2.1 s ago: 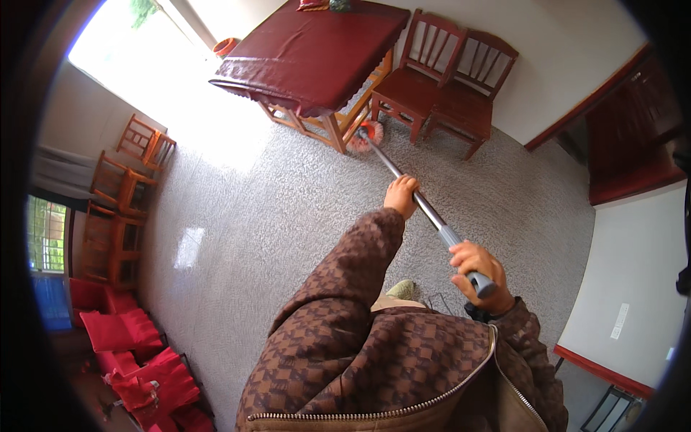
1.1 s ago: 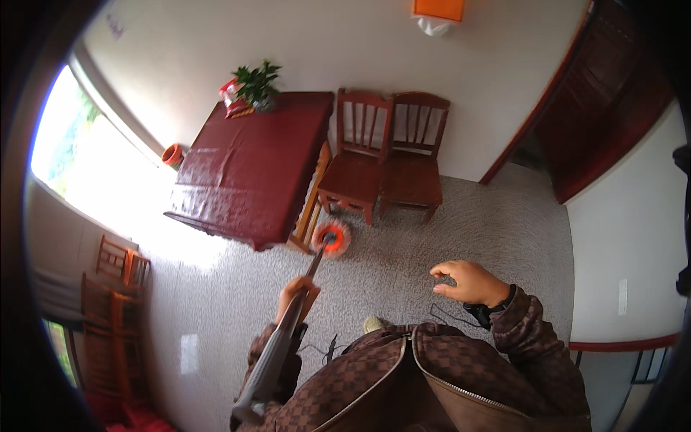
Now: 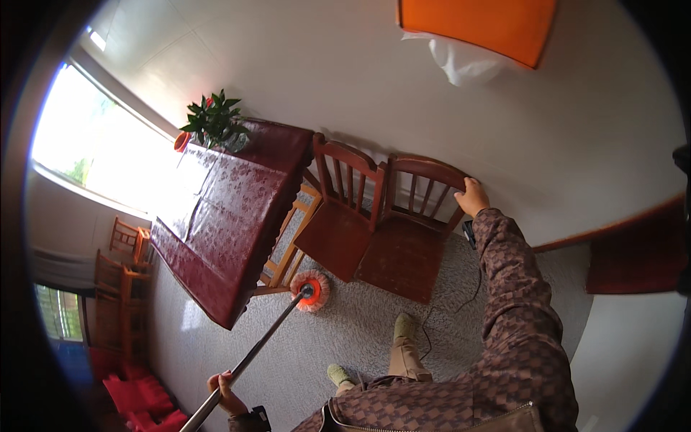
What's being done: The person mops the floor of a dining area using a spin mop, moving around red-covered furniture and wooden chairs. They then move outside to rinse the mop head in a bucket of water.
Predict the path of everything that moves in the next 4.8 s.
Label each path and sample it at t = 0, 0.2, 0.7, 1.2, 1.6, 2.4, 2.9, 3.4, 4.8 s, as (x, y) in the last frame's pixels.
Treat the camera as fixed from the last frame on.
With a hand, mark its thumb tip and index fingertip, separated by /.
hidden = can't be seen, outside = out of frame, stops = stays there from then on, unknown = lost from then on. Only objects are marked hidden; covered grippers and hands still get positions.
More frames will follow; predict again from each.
spin mop with orange head: (255, 350) (253, 357) (241, 368) (236, 374) (262, 378) (266, 369) (250, 366) (247, 357) (244, 370)
wooden chair with worn, scuffed seat: (412, 230) (410, 234) (413, 260) (410, 303) (508, 349) (513, 406) (513, 406) hidden hidden
wooden chair with smooth red-brown seat: (342, 216) (342, 216) (342, 216) (342, 216) (342, 216) (342, 216) (342, 216) (342, 216) (411, 273)
left hand: (219, 377)/(221, 376) (226, 384)/(226, 383) (223, 382)/(224, 381) (225, 373)/(224, 373) (249, 379)/(249, 378) (252, 366)/(251, 366) (235, 363)/(239, 366) (231, 366)/(237, 369) (232, 374)/(236, 375)
right hand: (455, 194)/(465, 180) (457, 189)/(466, 175) (466, 249)/(468, 237) (452, 322)/(456, 315) (538, 379)/(536, 378) (499, 430)/(491, 429) (488, 398)/(478, 399) (467, 255)/(467, 258) (458, 291)/(460, 293)

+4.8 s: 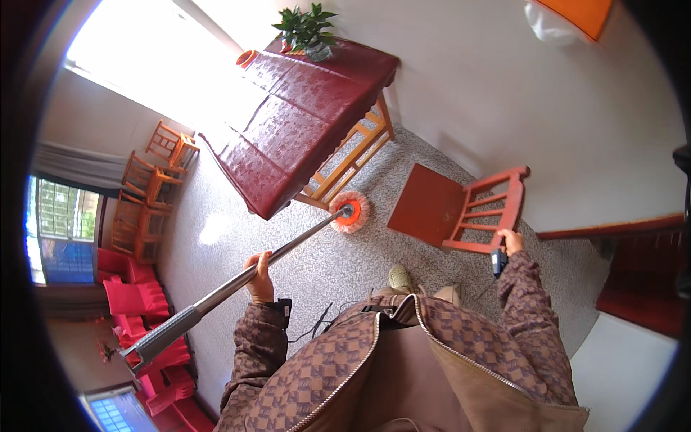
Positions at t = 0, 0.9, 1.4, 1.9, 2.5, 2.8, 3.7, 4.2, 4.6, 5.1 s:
spin mop with orange head: (279, 253) (409, 266) (453, 233) (438, 168) (511, 159) (510, 156) (494, 142) (482, 142) (470, 189) (468, 188)
wooden chair with smooth red-brown seat: (456, 211) (539, 309) (537, 296) stops
left hand: (264, 254)/(268, 256) (419, 266)/(410, 260) (449, 234)/(442, 230) (465, 186)/(459, 186) (544, 195)/(544, 186) (542, 191)/(545, 183) (504, 176)/(508, 170) (497, 162)/(492, 154) (490, 223)/(491, 218) (488, 216)/(491, 211)
right hand: (500, 231)/(500, 234) (550, 354)/(546, 354) (581, 293)/(564, 256) (581, 196)/(583, 195) (687, 238)/(678, 244) (676, 258)/(670, 264) (672, 266)/(665, 251) (634, 282)/(616, 271) (563, 329)/(568, 321) (558, 315)/(567, 305)

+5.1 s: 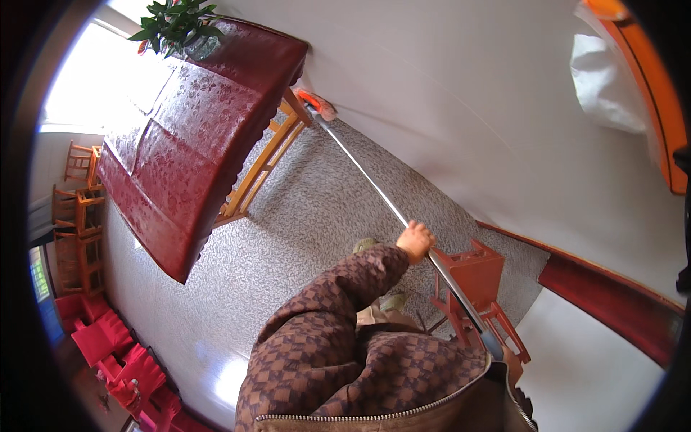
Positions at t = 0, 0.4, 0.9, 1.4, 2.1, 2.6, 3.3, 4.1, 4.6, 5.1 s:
spin mop with orange head: (399, 216) (363, 137) (416, 178) (465, 269) (424, 257) (425, 275) (461, 309) (491, 343) (495, 343) (419, 281)
left hand: (423, 249)/(427, 243) (384, 154)/(383, 146) (442, 205)/(440, 195) (486, 304)/(486, 299) (440, 287)/(445, 282) (435, 295)/(439, 289) (468, 333)/(476, 330) (497, 374)/(507, 374) (498, 370)/(508, 369) (423, 289)/(427, 286)
right hand: (492, 357)/(503, 347) (485, 240)/(487, 214) (540, 300)/(543, 270) (537, 405)/(548, 390) (490, 390)/(499, 375) (480, 396)/(482, 382) outside/(509, 420) outside outside (477, 392)/(482, 376)

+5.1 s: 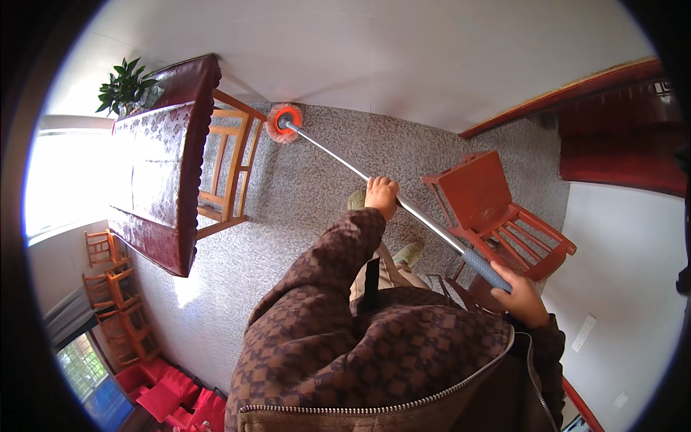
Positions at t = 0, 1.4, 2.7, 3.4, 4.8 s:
spin mop with orange head: (370, 180) (402, 186) (428, 258) (244, 262) (222, 332)
wooden chair with smooth red-brown seat: (492, 216) (492, 216) (492, 216) (495, 215) (299, 130)
left hand: (397, 198)/(400, 193) (409, 183)/(405, 180) (426, 227)/(418, 227) (251, 250)/(249, 256) (213, 352)/(218, 351)
right hand: (502, 292)/(500, 268) (582, 288)/(584, 282) (678, 308)/(677, 286) (537, 273)/(533, 275) (319, 108)/(318, 101)

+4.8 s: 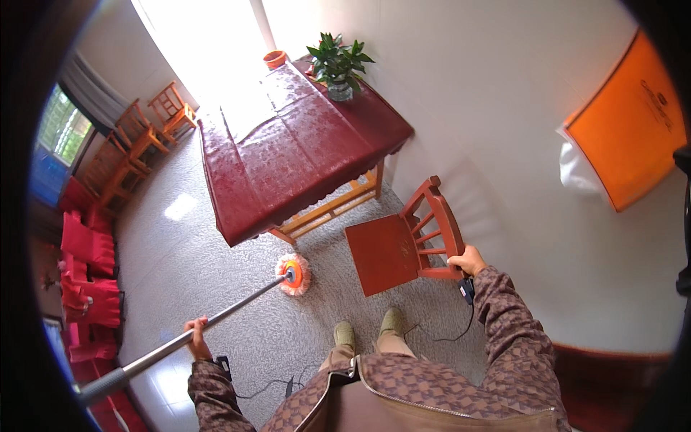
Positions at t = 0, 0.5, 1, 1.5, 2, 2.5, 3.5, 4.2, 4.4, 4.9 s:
spin mop with orange head: (221, 316) (246, 318) (230, 288) (240, 253) (308, 275) (233, 265) (209, 287) (255, 327) (249, 324) (275, 291)
wooden chair with worn, scuffed seat: outside outside outside outside outside outside (440, 323) (446, 270) stops
wooden chair with smooth red-brown seat: (406, 242) (395, 210) stops
left hand: (197, 321)/(201, 324) (231, 326)/(233, 328) (221, 279)/(223, 286) (260, 253)/(255, 260) (322, 279)/(321, 271) (235, 249)/(233, 242) (195, 274)/(194, 265) (248, 326)/(241, 321) (248, 318)/(242, 313) (288, 301)/(285, 295)
right hand: (449, 260)/(451, 253) (444, 188)/(448, 181) (534, 409)/(468, 419) outside outside outside (487, 358)/(489, 352) (514, 254)/(517, 246) (544, 283)/(540, 277) unknown

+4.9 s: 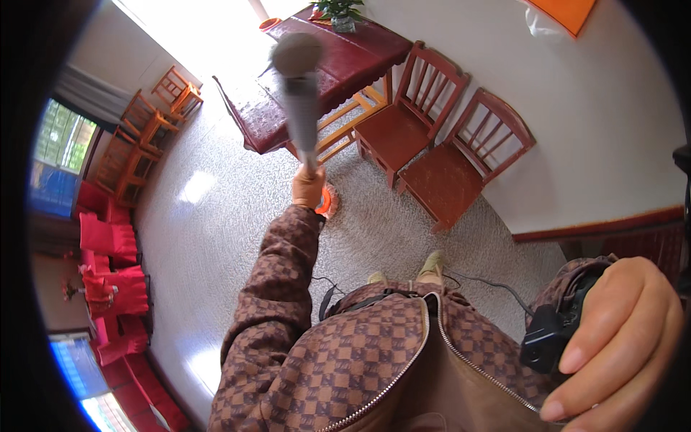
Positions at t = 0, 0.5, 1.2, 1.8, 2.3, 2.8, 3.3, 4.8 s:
spin mop with orange head: (310, 162) (359, 226) (416, 242) (448, 297) (501, 391) (533, 327) (551, 361) (579, 368)
left hand: (323, 170)/(320, 165) (382, 220)/(379, 212) (438, 249)/(437, 242) (463, 293)/(463, 287) (500, 363)/(494, 360) (516, 311)/(520, 307) (529, 360)/(534, 355) (560, 352)/(561, 350)
right hand: (616, 417)/(607, 400) (503, 314)/(485, 261) (575, 376)/(577, 366) outside outside (549, 416)/(553, 417) outside (578, 428)/(581, 430)

